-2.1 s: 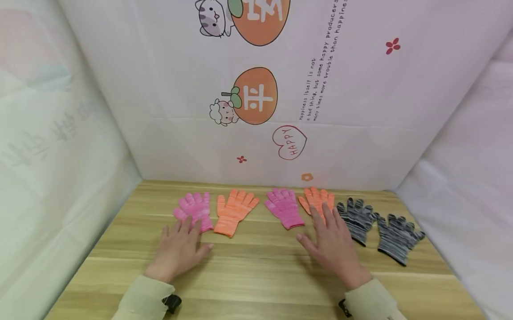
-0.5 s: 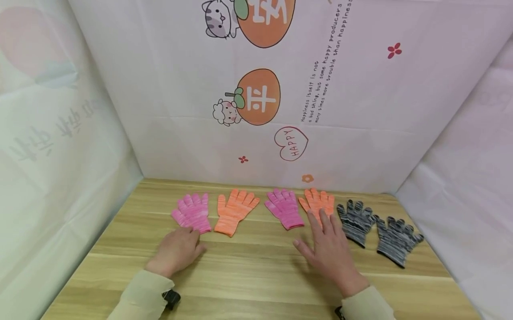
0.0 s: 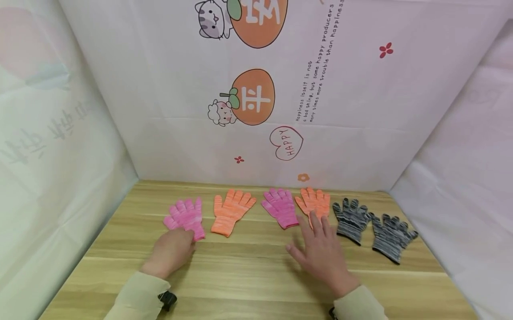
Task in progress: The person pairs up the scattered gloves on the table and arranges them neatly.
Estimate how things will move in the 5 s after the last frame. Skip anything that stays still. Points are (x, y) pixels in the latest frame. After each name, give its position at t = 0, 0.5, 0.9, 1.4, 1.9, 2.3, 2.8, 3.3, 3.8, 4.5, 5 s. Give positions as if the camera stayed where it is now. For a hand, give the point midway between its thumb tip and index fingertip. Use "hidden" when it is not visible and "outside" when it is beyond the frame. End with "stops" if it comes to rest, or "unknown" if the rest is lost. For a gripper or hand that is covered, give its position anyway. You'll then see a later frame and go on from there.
pink knit glove: (187, 219) (191, 223) (191, 223) (191, 222) (188, 224) (188, 228) (194, 233) (199, 239) (208, 246) (228, 255) (241, 261)
left hand: (198, 246) (193, 246) (192, 245) (191, 244) (188, 244) (189, 248) (192, 252) (197, 258) (204, 267) (225, 277) (237, 283)

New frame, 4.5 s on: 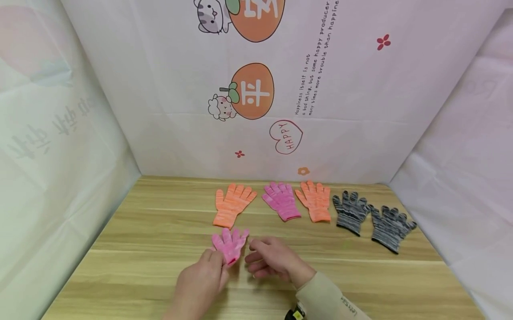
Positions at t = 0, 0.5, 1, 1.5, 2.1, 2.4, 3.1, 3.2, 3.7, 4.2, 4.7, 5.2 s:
pink knit glove: (230, 246) (242, 252) (253, 253) (260, 255) (266, 255) stops
left hand: (228, 267) (239, 272) (252, 274) (255, 259) (264, 263) (264, 266) (263, 264) (263, 262) (269, 267) stops
right hand: (254, 245) (255, 249) (261, 252) (269, 251) (278, 256) (281, 258) (284, 260) (284, 260) (286, 259) (288, 254) (284, 257) (283, 257)

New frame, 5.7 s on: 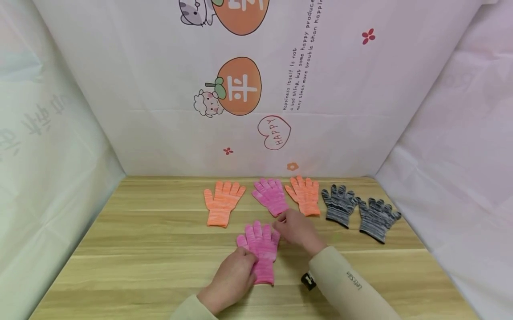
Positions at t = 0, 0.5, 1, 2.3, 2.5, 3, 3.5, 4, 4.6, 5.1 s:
right hand: (280, 226) (293, 206) (289, 203) (287, 210) (286, 211) (285, 209) (284, 207) (287, 207) (288, 205) (283, 209)

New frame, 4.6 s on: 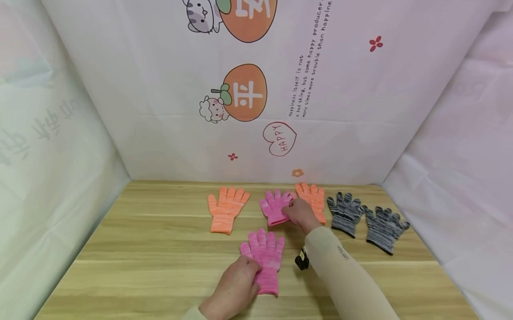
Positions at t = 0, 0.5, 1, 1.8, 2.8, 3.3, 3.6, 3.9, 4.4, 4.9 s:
pink knit glove: (277, 207) (274, 212) (270, 214) (265, 223) (263, 240) (264, 246) (263, 250) (263, 252) (263, 257) (263, 259)
left hand: (264, 278) (264, 278) (265, 277) (259, 244) (257, 242) (257, 250) (258, 254) (258, 257) (258, 263) (258, 266)
right hand: (293, 212) (288, 216) (283, 216) (278, 224) (274, 244) (275, 250) (275, 253) (275, 258) (276, 265) (276, 267)

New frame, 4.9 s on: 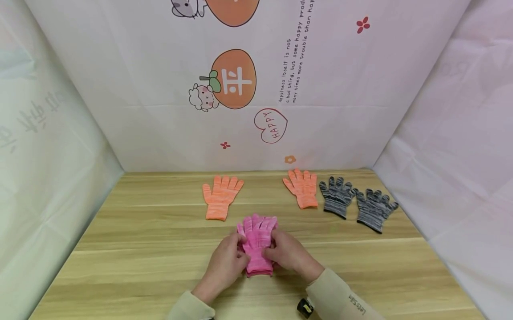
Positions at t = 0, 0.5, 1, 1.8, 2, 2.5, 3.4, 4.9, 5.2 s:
left hand: (252, 250) (252, 254) (253, 256) (256, 258) (265, 267) (268, 272) (264, 270) (264, 277) (264, 277)
right hand: (269, 251) (271, 252) (272, 253) (273, 255) (273, 253) (276, 252) (278, 273) (243, 230) (244, 238)

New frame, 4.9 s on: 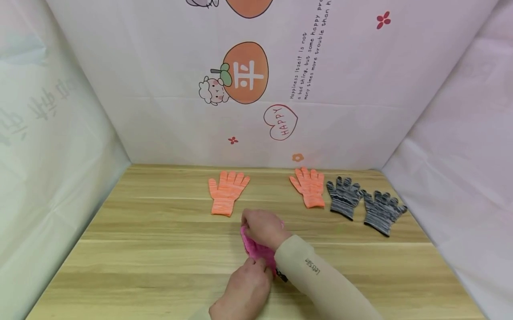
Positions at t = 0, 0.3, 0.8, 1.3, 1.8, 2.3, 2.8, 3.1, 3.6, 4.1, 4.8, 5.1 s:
right hand: (249, 228) (250, 236) (250, 238) (250, 238) (248, 236) (264, 217) (258, 216) (258, 218) (259, 216) (256, 220) (271, 216) (270, 214)

